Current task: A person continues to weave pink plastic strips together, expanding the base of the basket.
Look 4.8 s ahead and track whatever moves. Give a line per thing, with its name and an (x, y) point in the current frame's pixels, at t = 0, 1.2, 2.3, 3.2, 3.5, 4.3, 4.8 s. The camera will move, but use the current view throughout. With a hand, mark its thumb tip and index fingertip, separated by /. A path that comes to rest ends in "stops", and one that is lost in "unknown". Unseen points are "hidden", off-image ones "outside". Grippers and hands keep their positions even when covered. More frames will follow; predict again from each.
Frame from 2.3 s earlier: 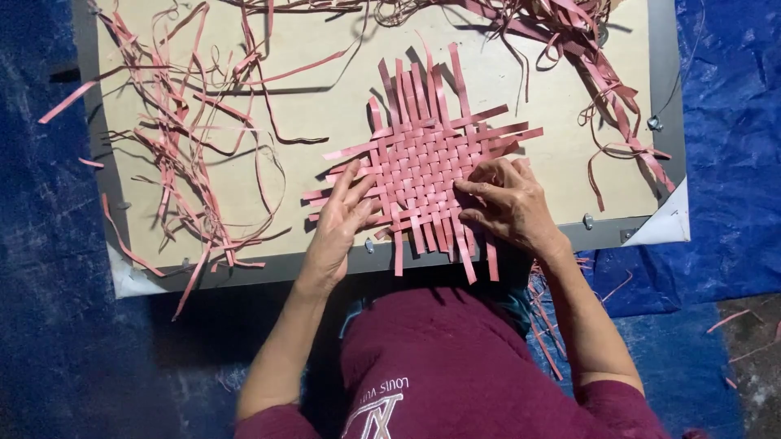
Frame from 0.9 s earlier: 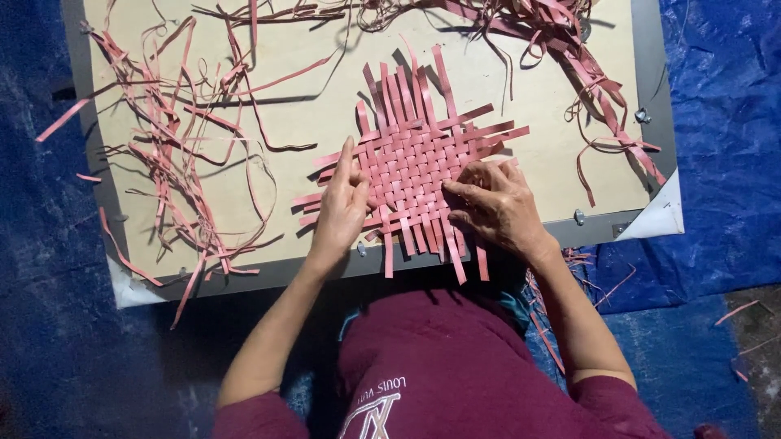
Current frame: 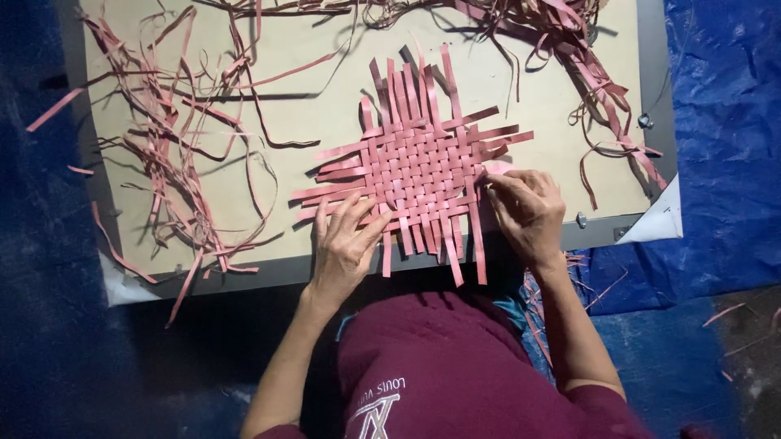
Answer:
woven pink basket base: (417, 173) (421, 163) (418, 169) (427, 168) (430, 169) (433, 160) (430, 161)
left hand: (381, 234)/(391, 215) (402, 124)/(413, 103) (417, 122)/(416, 114) (421, 113)/(419, 114) (438, 116)/(418, 113) (479, 146)/(492, 127) (479, 141)/(491, 121)
right hand: (494, 192)/(491, 181) (429, 45)/(431, 9) (453, 157)/(452, 165) (507, 150)/(496, 136) (490, 178)/(482, 166) (485, 206)/(492, 190) (484, 209)/(489, 197)

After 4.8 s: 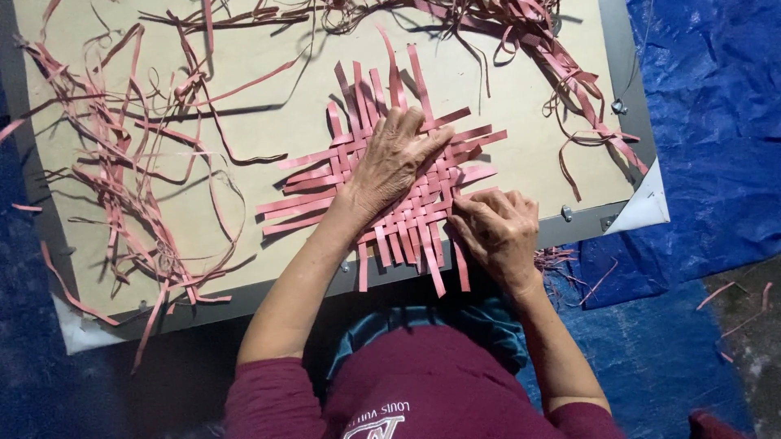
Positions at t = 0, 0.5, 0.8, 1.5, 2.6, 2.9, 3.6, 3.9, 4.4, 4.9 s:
woven pink basket base: (394, 174) (394, 178) (394, 177) (392, 185) (398, 184) (397, 184) (393, 189) (397, 189) stops
tangled bundle of pink strips: (535, 37) (535, 37) (535, 37) (535, 37) (535, 37) (535, 37) outside outside (521, 3) (527, 0)
left hand: (440, 151)/(449, 131) (442, 159)/(452, 145) (443, 167)/(456, 153) (413, 176)/(443, 154) (421, 181)/(451, 157) (420, 181)/(450, 155) (405, 173)/(448, 150) (403, 171)/(451, 150) (405, 177)/(450, 147) (394, 70)/(422, 57)
right hand: (451, 216)/(454, 204) (453, 217)/(453, 206) (453, 222)/(453, 207) (452, 220)/(454, 209) (472, 220)/(467, 209) (560, 71)/(561, 69) outside/(535, 1) outside/(537, 12) (580, 5)/(560, 25) (633, 1)/(602, 16)

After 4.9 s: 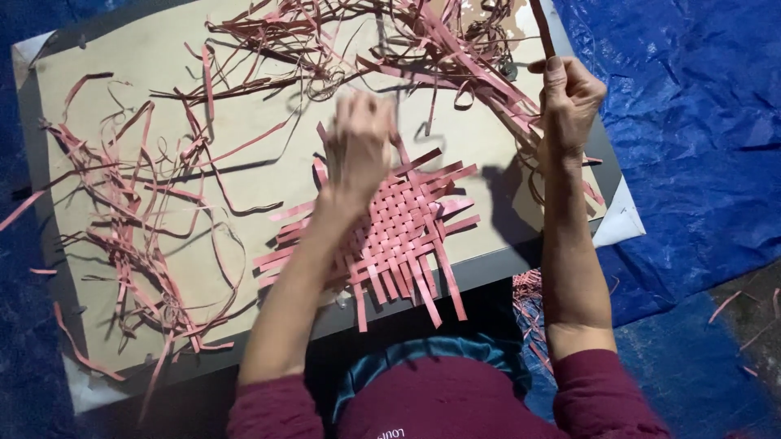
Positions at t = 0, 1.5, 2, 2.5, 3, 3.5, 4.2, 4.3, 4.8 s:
long pink plastic strip: (543, 30) (431, 137) (438, 138) (444, 143) (450, 161) (478, 136) (472, 126) (473, 125) (448, 121)
left hand: (365, 126)/(386, 114) (340, 175)/(353, 168) (355, 181)/(361, 177) (353, 198)/(355, 196) (358, 206)/(367, 200) (373, 183)/(382, 179) (363, 176)/(370, 151) (361, 179)/(375, 156) (348, 177)/(367, 154)
right hand: (552, 57)/(531, 69) (453, 171)/(429, 106) (448, 124)/(431, 122) (495, 105)/(474, 107) (507, 115)/(490, 99) (416, 163)/(403, 150) (415, 138)/(419, 131) (415, 141)/(417, 133) (389, 149)/(386, 145)

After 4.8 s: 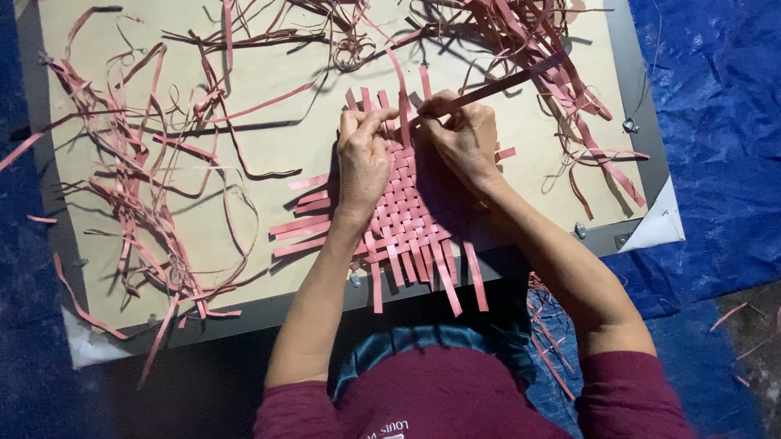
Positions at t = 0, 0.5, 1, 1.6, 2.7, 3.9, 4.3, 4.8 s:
long pink plastic strip: (491, 89) (483, 82) (460, 102) (476, 92) (478, 88) (489, 95) stops
left hand: (375, 141)/(399, 117) (376, 139)/(391, 137) (380, 132)/(395, 137) (391, 134)/(394, 136) (425, 127)/(416, 116) (418, 126)/(423, 126) (416, 109)/(420, 114) (433, 114)/(430, 112)
right hand: (423, 114)/(420, 109) (418, 112)/(415, 109) (424, 127)/(420, 127) (433, 114)/(428, 101) (446, 108)/(453, 54) (491, 120)/(484, 79) (480, 161)/(468, 154) (450, 186)/(462, 171)

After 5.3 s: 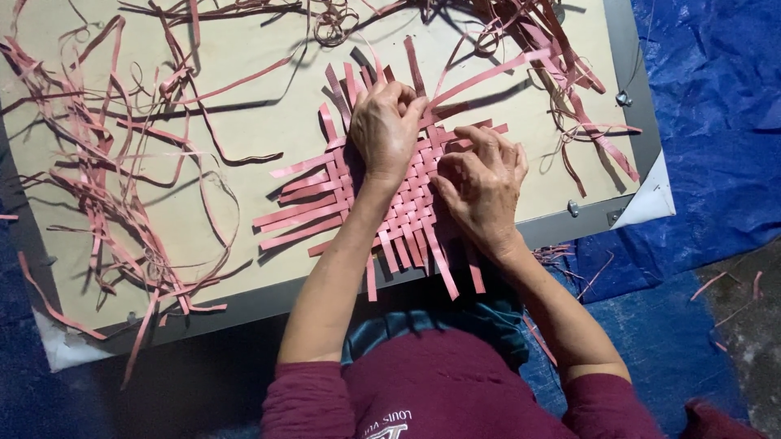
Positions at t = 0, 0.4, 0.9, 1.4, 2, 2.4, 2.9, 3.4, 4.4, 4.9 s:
long pink plastic strip: (473, 80) (473, 84) (476, 92) (481, 93) (481, 93) (481, 93) (487, 90) (493, 73) hidden hidden
left hand: (424, 101)/(413, 105) (408, 125)/(407, 117) (382, 99)/(390, 90) (249, 63)/(267, 52) (223, 70)/(239, 55) (236, 67)/(255, 50) (417, 122)/(429, 109) (411, 141)/(431, 119) (411, 136)/(445, 102) (425, 143)/(443, 115)
right hand: (433, 177)/(445, 163) (429, 174)/(446, 160) (429, 175)/(446, 157) (489, 151)/(486, 144) (501, 149)/(497, 135) (502, 146)/(497, 134) (531, 99)/(521, 93) (463, 83)/(468, 81) (452, 157)/(447, 150) (448, 161)/(444, 150)

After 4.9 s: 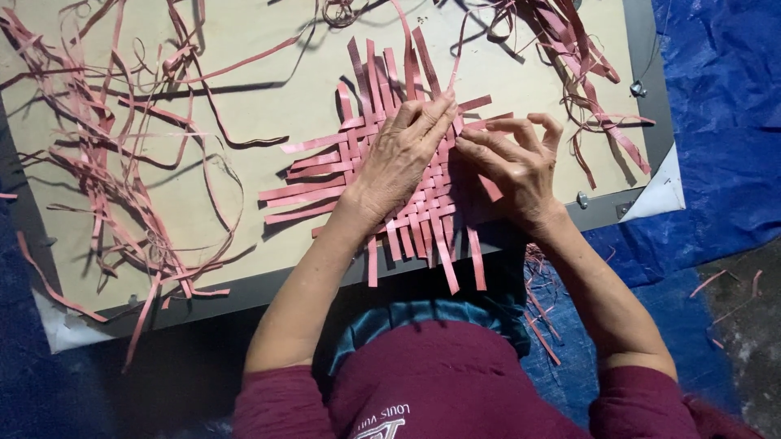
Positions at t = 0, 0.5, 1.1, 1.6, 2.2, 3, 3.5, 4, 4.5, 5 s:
woven pink basket base: (400, 167) (404, 166) (407, 172) (410, 172) (404, 172) (407, 169) (406, 173) (409, 183) (415, 184) (416, 186)
long pink plastic strip: hidden hidden hidden (568, 56) (452, 108) (471, 91) (471, 81) (472, 94) (538, 79) (518, 85)
left hand: (434, 136)/(454, 108) (433, 137)/(456, 104) (386, 107)/(406, 71) (365, 98)/(389, 63) (363, 104)/(357, 74) (367, 91)/(364, 97) (360, 80)/(366, 79) (381, 116)/(367, 70) (386, 128)/(377, 81) (381, 118)/(383, 111)
right hand: (459, 156)/(455, 144) (453, 152)/(448, 143) (464, 158)/(460, 151) (557, 48)/(550, 46) (439, 101)/(429, 97) (465, 84)/(454, 86) (458, 80)/(452, 77) (433, 104)/(428, 88) (512, 67)/(496, 70) (494, 73)/(483, 79)

